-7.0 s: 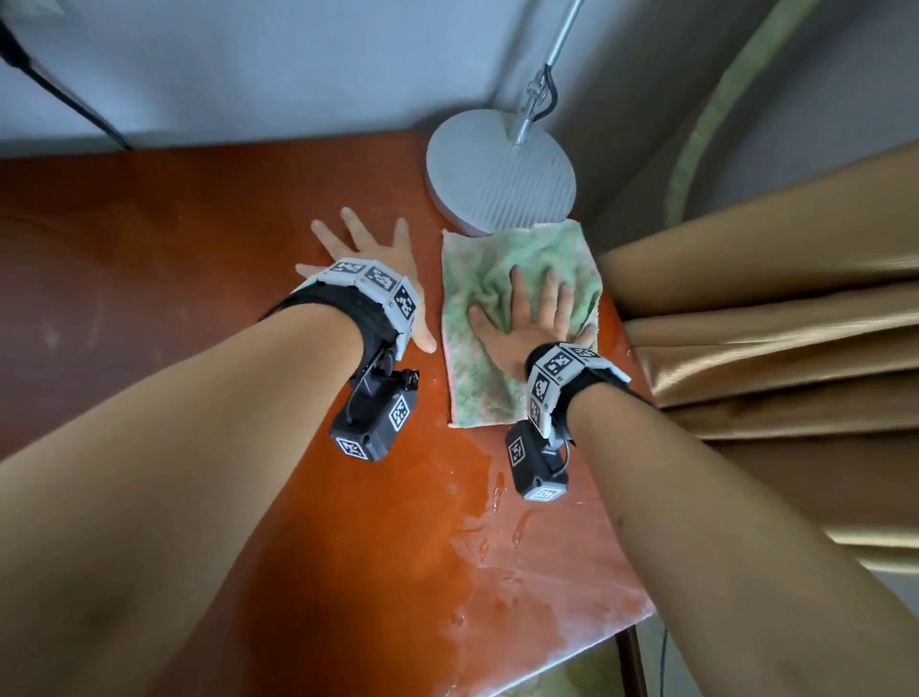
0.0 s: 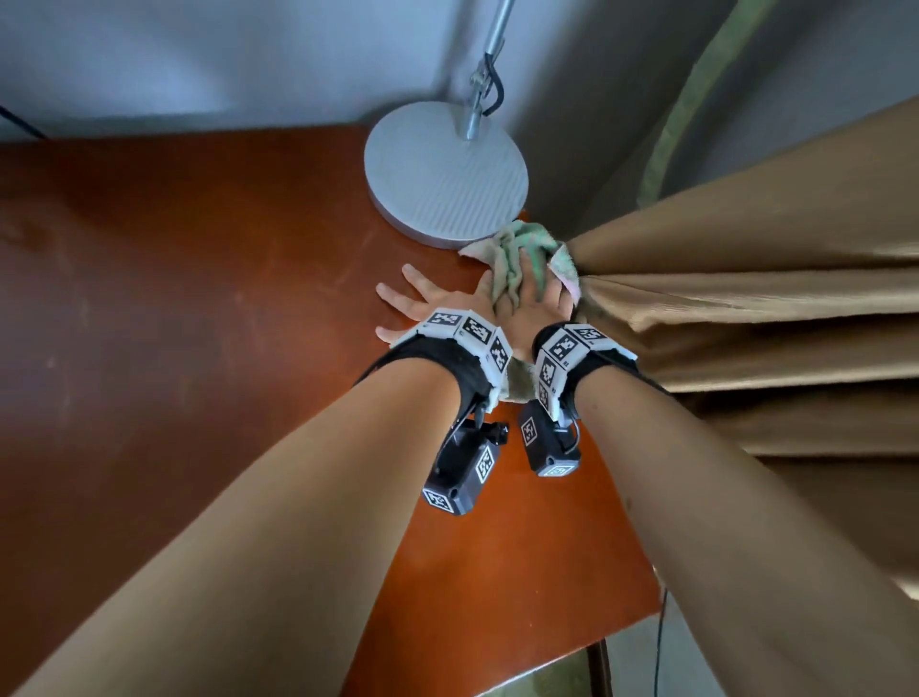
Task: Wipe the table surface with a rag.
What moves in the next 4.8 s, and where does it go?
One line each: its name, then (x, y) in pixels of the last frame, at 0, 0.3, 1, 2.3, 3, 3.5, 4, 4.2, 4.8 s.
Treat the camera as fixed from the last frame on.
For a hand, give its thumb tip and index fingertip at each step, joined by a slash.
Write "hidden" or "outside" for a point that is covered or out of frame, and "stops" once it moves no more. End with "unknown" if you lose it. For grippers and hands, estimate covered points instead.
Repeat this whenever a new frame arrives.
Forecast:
green cleaning rag: hidden (507, 274) (447, 415) (536, 499) (475, 533) (407, 570) (455, 541) (423, 539) (430, 468)

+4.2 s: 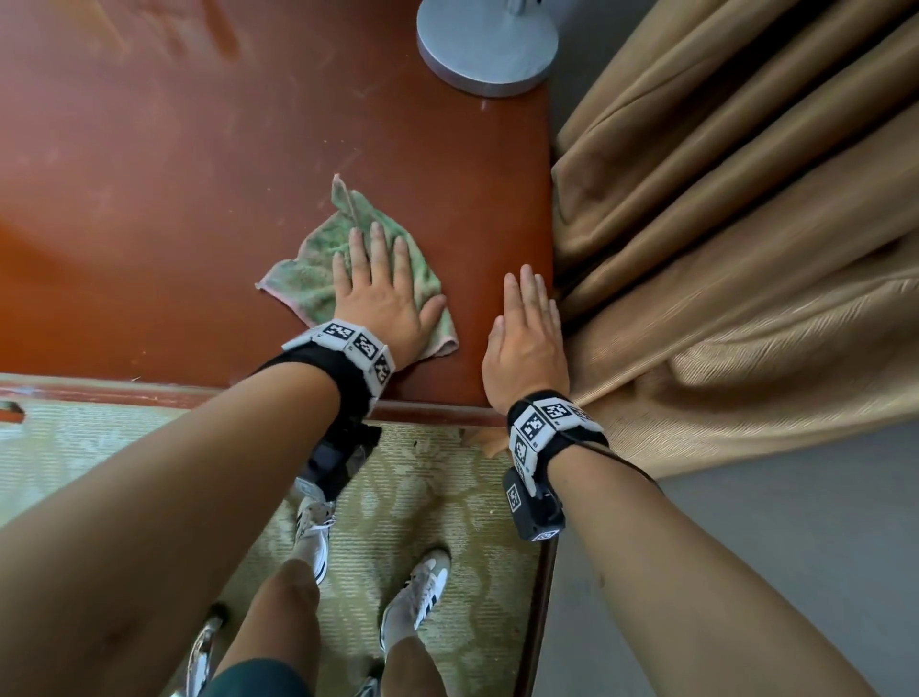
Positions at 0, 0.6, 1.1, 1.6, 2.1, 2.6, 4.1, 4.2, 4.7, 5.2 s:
green cleaning rag: (359, 273) (386, 232) (436, 206) (473, 164) (469, 128) (516, 121) (324, 127) (324, 112) (368, 48) (375, 15)
left hand: (442, 291)/(397, 237) (462, 250)/(441, 202) (501, 239)/(498, 187) (527, 196)/(532, 154) (526, 158)/(531, 116) (557, 153)/(561, 112) (383, 149)/(374, 103) (383, 133)/(374, 88) (420, 69)/(411, 33) (411, 31)/(416, 1)
right hand: (504, 318)/(515, 276) (501, 315)/(515, 279) (528, 307)/(541, 267) (517, 266)/(541, 245) (489, 222)/(528, 188) (498, 219)/(542, 189) (402, 153)/(427, 113) (403, 134)/(427, 98) (411, 116)/(433, 85) (408, 114)/(432, 83)

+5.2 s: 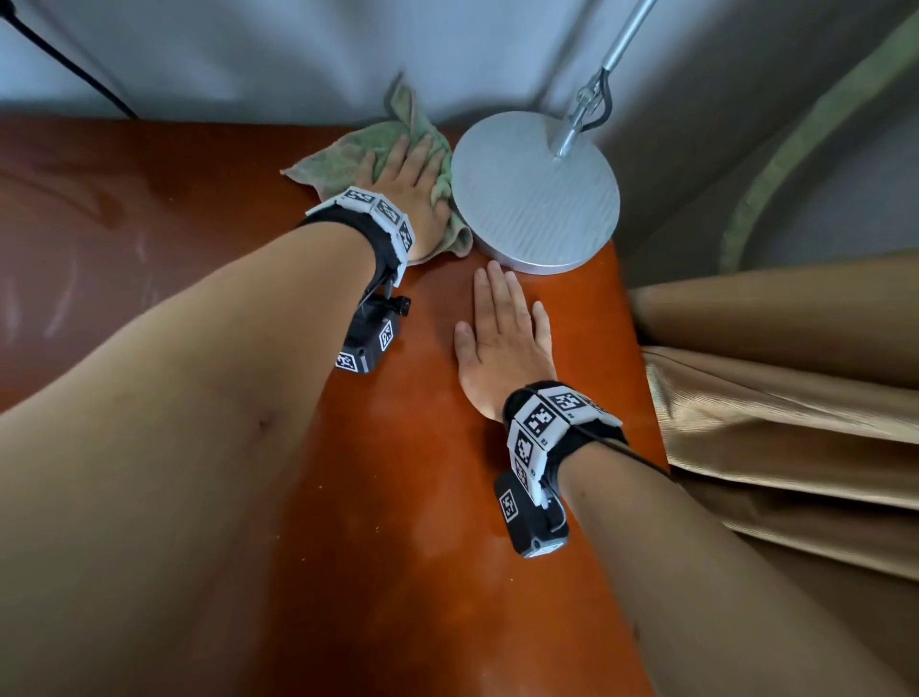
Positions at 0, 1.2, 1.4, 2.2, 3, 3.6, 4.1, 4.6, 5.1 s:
green cleaning rag: (388, 175) (325, 184) (203, 173) (187, 250) (216, 381) (432, 439) (223, 466) (468, 506) (229, 534)
left hand: (440, 196)/(435, 150) (392, 197)/(377, 146) (276, 176)/(244, 125) (295, 262)/(253, 205) (319, 374)/(282, 311) (527, 457)/(503, 389) (328, 450)/(284, 387) (564, 536)/(534, 458) (344, 540)/(305, 456)
right hand: (466, 322)/(484, 270) (466, 320)/(485, 270) (465, 320)/(485, 269) (466, 320)/(484, 269) (479, 362)/(496, 308) (530, 418)/(528, 357) (519, 429)/(529, 372) (549, 440)/(556, 379) (495, 504)/(519, 436)

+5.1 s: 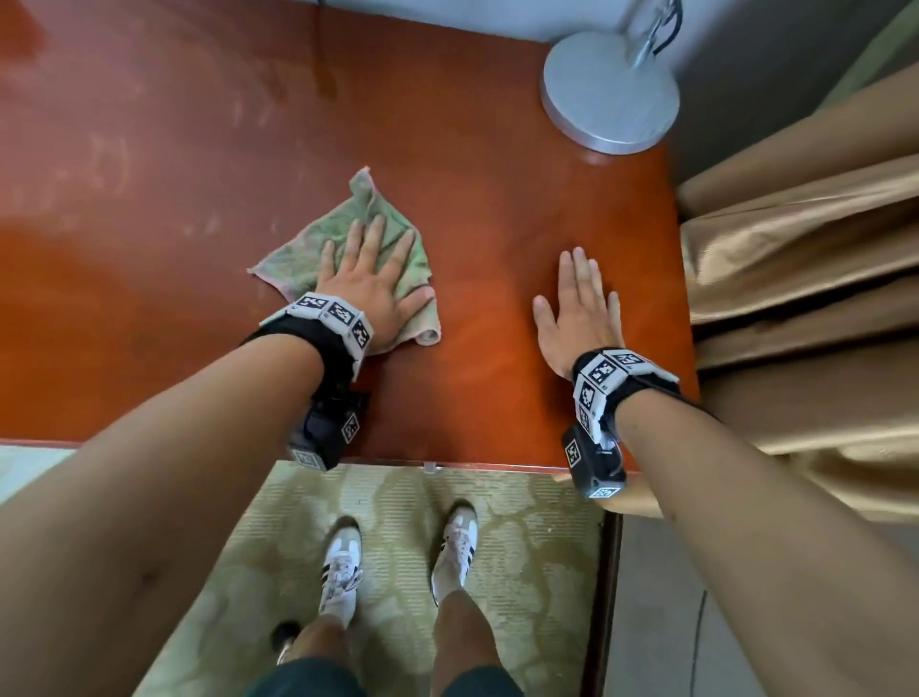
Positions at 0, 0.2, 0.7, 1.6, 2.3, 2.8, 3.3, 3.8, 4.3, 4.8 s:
green cleaning rag: (356, 264) (329, 266) (464, 369) (648, 413) (416, 394) (260, 382) (258, 356) (258, 285) (280, 212) (295, 169)
left hand: (432, 285)/(412, 231) (407, 291)/(387, 233) (539, 414)/(533, 347) (694, 480)/(700, 404) (493, 434)/(453, 349) (353, 399)/(294, 326) (356, 372)/(289, 299) (355, 309)/(286, 233) (369, 245)/(312, 167) (381, 208)/(330, 130)
right hand: (543, 298)/(569, 255) (530, 322)/(562, 281) (597, 377)/(622, 334) (722, 461)/(730, 416) (512, 380)/(530, 331) (490, 395)/(508, 346) (459, 370)/(484, 316) (362, 282)/(401, 225) (363, 235)/(408, 197) (374, 224)/(410, 188)

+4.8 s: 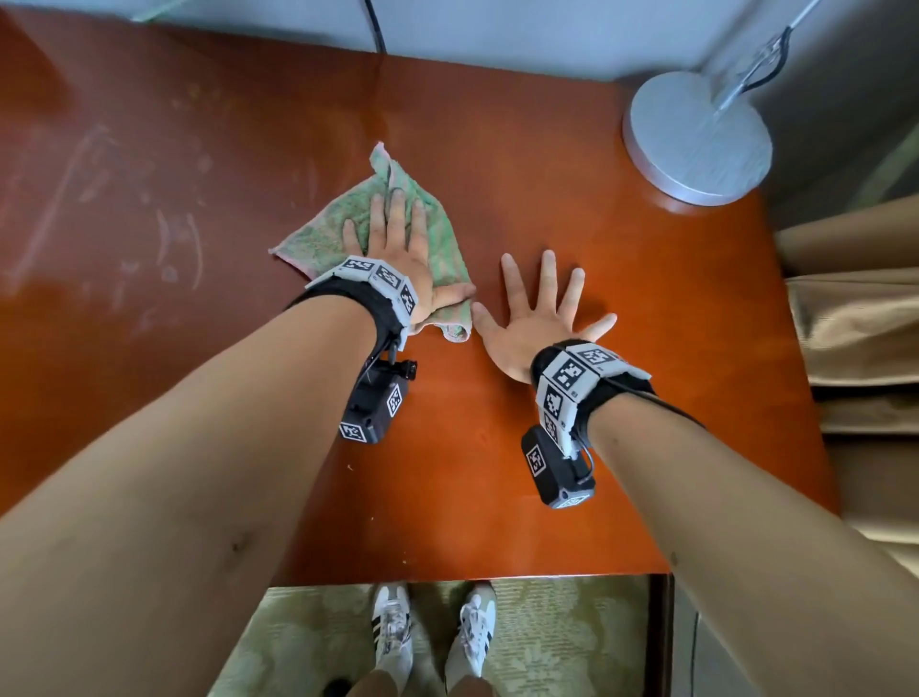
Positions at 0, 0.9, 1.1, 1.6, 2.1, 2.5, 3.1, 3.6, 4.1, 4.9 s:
green cleaning rag: (382, 244) (417, 119) (415, 98) (396, 98) (334, 90) (322, 84) (321, 128) (232, 159) (359, 196) (250, 275)
left hand: (479, 283)/(416, 198) (491, 135)/(447, 83) (489, 115)/(447, 63) (472, 109)/(423, 55) (414, 100)/(355, 48) (401, 93)/(346, 41) (408, 145)/(346, 84) (326, 172)/(257, 116) (453, 208)/(389, 148) (355, 285)/(281, 219)
right hand: (475, 303)/(506, 258) (506, 149)/(516, 114) (504, 147)/(514, 111) (505, 146)/(515, 113) (503, 147)/(513, 114) (503, 150)/(514, 116) (503, 148)/(514, 115) (502, 149)/(514, 117) (488, 158)/(496, 120) (450, 289)/(478, 233)

